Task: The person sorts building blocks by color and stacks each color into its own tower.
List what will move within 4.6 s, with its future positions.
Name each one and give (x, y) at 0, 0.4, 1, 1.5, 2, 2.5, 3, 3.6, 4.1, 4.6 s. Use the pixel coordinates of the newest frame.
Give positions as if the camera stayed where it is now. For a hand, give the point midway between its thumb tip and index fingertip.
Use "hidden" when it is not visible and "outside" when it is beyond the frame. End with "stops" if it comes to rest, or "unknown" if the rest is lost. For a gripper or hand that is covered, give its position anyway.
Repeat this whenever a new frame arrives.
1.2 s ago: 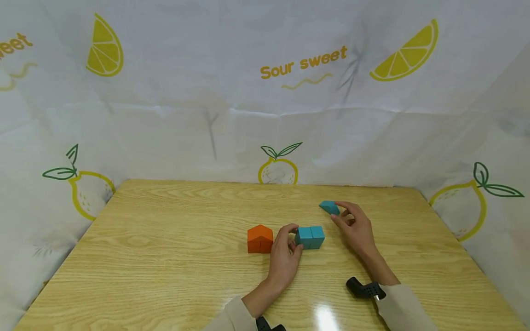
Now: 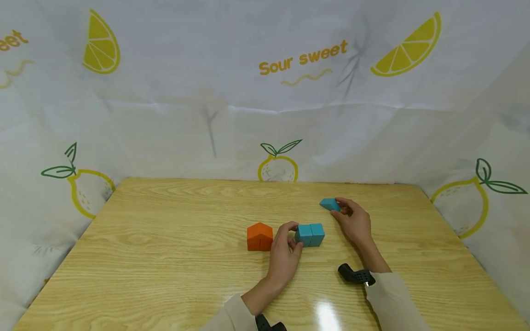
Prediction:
blue triangular block: (330, 204) (330, 204) (331, 206) (329, 205) (322, 208) (318, 216) (313, 224) (311, 227) stops
right hand: (342, 206) (342, 206) (344, 207) (343, 206) (337, 210) (333, 217) (329, 223) (327, 228) stops

